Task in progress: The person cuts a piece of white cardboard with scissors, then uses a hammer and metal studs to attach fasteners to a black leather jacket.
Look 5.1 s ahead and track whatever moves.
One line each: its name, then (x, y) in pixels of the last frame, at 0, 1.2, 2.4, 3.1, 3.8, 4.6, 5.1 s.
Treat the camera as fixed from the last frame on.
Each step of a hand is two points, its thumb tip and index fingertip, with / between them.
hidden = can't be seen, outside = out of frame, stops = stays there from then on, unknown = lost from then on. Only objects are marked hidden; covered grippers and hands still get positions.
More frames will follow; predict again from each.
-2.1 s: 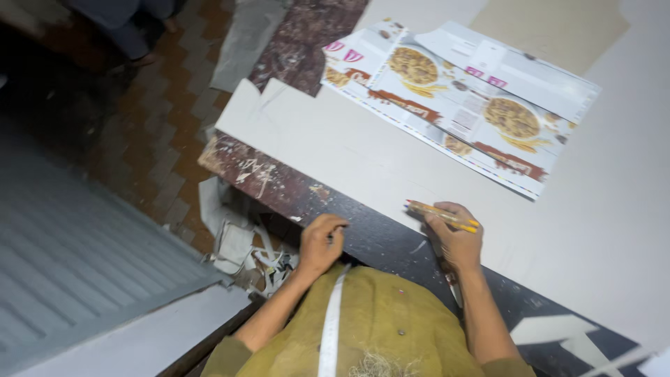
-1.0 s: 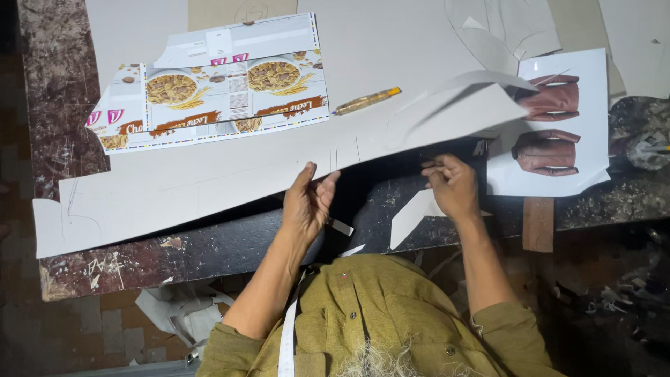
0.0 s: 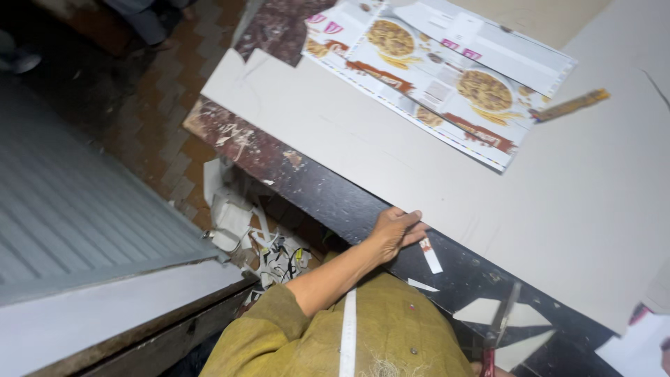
large white cardboard sheet: (523, 199) (539, 199) (546, 188) (556, 193) (584, 164) stops
red-handled scissors: (498, 335) (475, 293) (561, 267) (571, 262) (538, 241) (502, 216) (483, 207)
left hand: (421, 211)/(419, 215) (429, 221)/(426, 228) (434, 239)/(415, 230) (468, 251)/(458, 234) (472, 254)/(462, 235) stops
right hand: (483, 316)/(470, 322) (461, 305)/(448, 321) (580, 290)/(608, 313) (579, 284)/(597, 298) (547, 263)/(574, 276) (513, 241)/(522, 250) (506, 232)/(510, 242)

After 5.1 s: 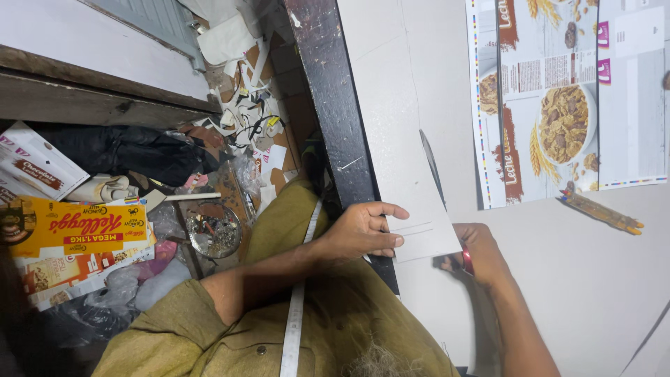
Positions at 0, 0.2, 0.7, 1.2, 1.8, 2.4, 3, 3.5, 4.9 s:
red-handled scissors: (444, 207) (441, 194) (435, 160) (434, 154) (433, 144) (427, 107) (421, 69) (417, 30) outside
long white cardboard pattern strip: (398, 157) (395, 151) (397, 145) (387, 101) (391, 104) (388, 94) (386, 78) (381, 62) (369, 2)
left hand: (400, 238)/(406, 217) (399, 239)/(407, 217) (399, 245)/(408, 224) outside outside outside outside outside outside
right hand: (441, 240)/(435, 249) (439, 231)/(430, 231) (429, 206)/(427, 212) (432, 198)/(425, 208) (428, 169)/(419, 176) (422, 127)/(416, 145) (413, 100)/(412, 112) (406, 66)/(405, 78) outside/(395, 13)

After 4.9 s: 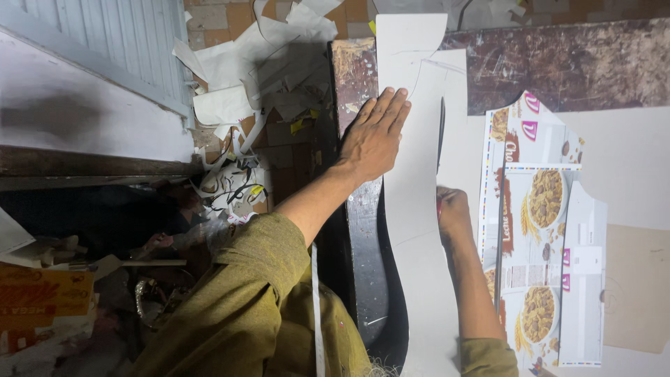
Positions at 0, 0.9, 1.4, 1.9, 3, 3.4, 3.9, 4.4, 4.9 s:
red-handled scissors: (439, 170) (445, 117) (486, 129) outside (286, 323) (278, 334) (321, 313) (326, 316) (328, 314)
long white cardboard pattern strip: (414, 215) (411, 200) (440, 211) (558, 273) (351, 162) (361, 181) (364, 182) (363, 174) (362, 170)
left hand: (402, 132)/(410, 95) (400, 134)/(409, 98) (413, 137)/(408, 81) (422, 220)/(450, 204) (327, 238)/(386, 238) (341, 235)/(383, 241) (340, 239)/(377, 251) stops
right hand: (423, 190)/(420, 201) (428, 134)/(427, 151) (460, 156)/(460, 155) (650, 335)/(627, 327) (267, 343)/(246, 317) (258, 353)/(236, 335) (296, 306)/(278, 300) (303, 308)/(283, 299) (304, 304)/(280, 300)

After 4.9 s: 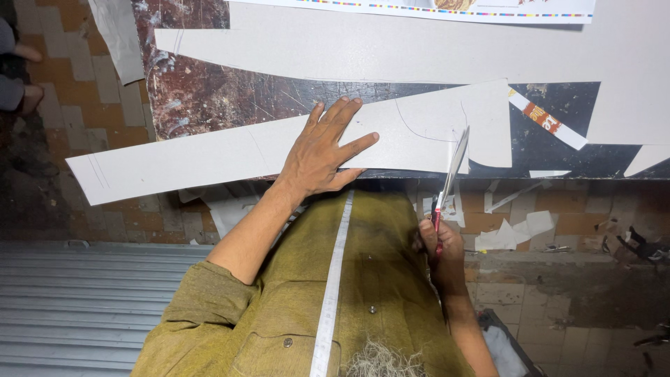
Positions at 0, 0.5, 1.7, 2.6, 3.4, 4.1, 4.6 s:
red-handled scissors: (444, 195) (454, 181) (518, 171) (510, 166) (561, 93) (577, 33) (575, 58)
long white cardboard pattern strip: (288, 149) (286, 149) (339, 132) (335, 136) outside outside outside
left hand: (364, 172)/(380, 137) (365, 176)/(380, 138) (400, 163)/(385, 143) (399, 158)/(382, 141) (544, 72)/outside outside outside
right hand: (425, 221)/(418, 241) (441, 203)/(427, 222) (548, 191)/(574, 198) (533, 191)/(550, 197) (576, 156)/(573, 153) (539, 81)/(540, 104) (558, 53)/(544, 79)

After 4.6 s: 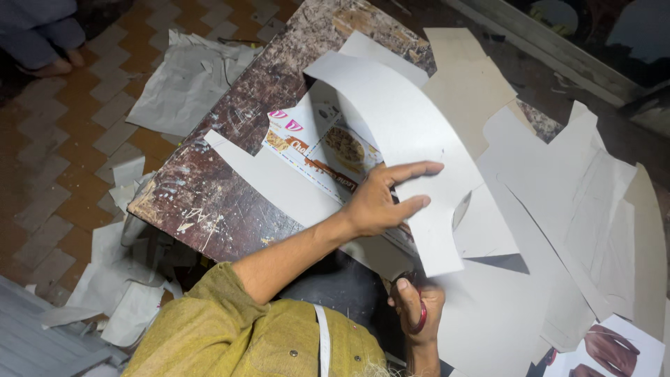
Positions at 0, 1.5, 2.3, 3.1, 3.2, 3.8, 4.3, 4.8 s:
red-handled scissors: (410, 288) (394, 285) (385, 267) stops
long white cardboard pattern strip: (419, 131) (368, 110) (354, 141) (375, 128) (375, 126) (378, 125) (381, 122) (383, 122)
left hand: (424, 200)/(438, 166) (377, 185)/(391, 154) (382, 238)/(392, 196) (382, 238)/(396, 179) (383, 237)/(397, 179) (385, 235)/(399, 176) (387, 230)/(401, 169) (388, 231)/(402, 170)
right hand: (403, 280)/(396, 291) (399, 320)/(383, 314) (386, 314)/(374, 308) (385, 315)/(379, 311) (383, 312)/(379, 311) (379, 308)/(383, 314) (381, 310)/(383, 312) (375, 302)/(382, 315)

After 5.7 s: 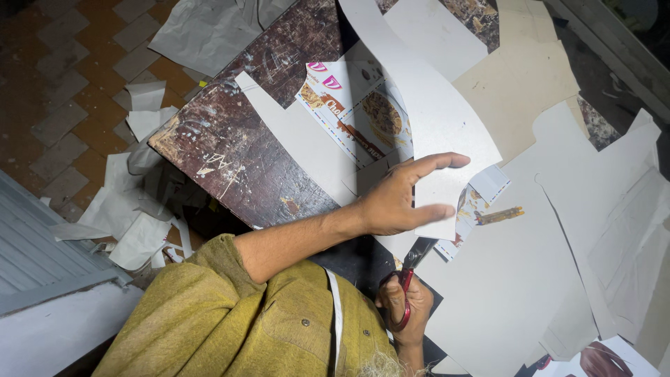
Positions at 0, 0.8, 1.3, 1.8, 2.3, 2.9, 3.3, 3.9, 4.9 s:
red-handled scissors: (412, 260) (442, 271) (499, 293) (610, 267) (610, 267) (610, 267) (610, 267) (610, 267) (446, 325)
long white cardboard pattern strip: (434, 110) (440, 109) (346, 141) (359, 145) (493, 201) (503, 213) (505, 199) (439, 232) (318, 224)
printed cereal box template: (366, 117) (366, 117) (366, 117) (366, 117) (420, 147) (428, 148) (401, 149) stops
left hand: (445, 213)/(462, 161) (456, 215)/(473, 181) (400, 305)/(424, 297) (377, 164)/(392, 146) (338, 94)/(326, 38) (377, 80)/(371, 76) (342, 70)/(339, 39) (362, 222)/(403, 208) (275, 233)/(300, 213)
right hand: (394, 279)/(386, 293) (395, 277)/(387, 293) (465, 294)/(460, 310) (393, 259)/(416, 251) (470, 290)/(476, 302) (377, 222)/(401, 189) (447, 241)/(498, 228) (451, 277)/(491, 243) (423, 353)/(417, 353)

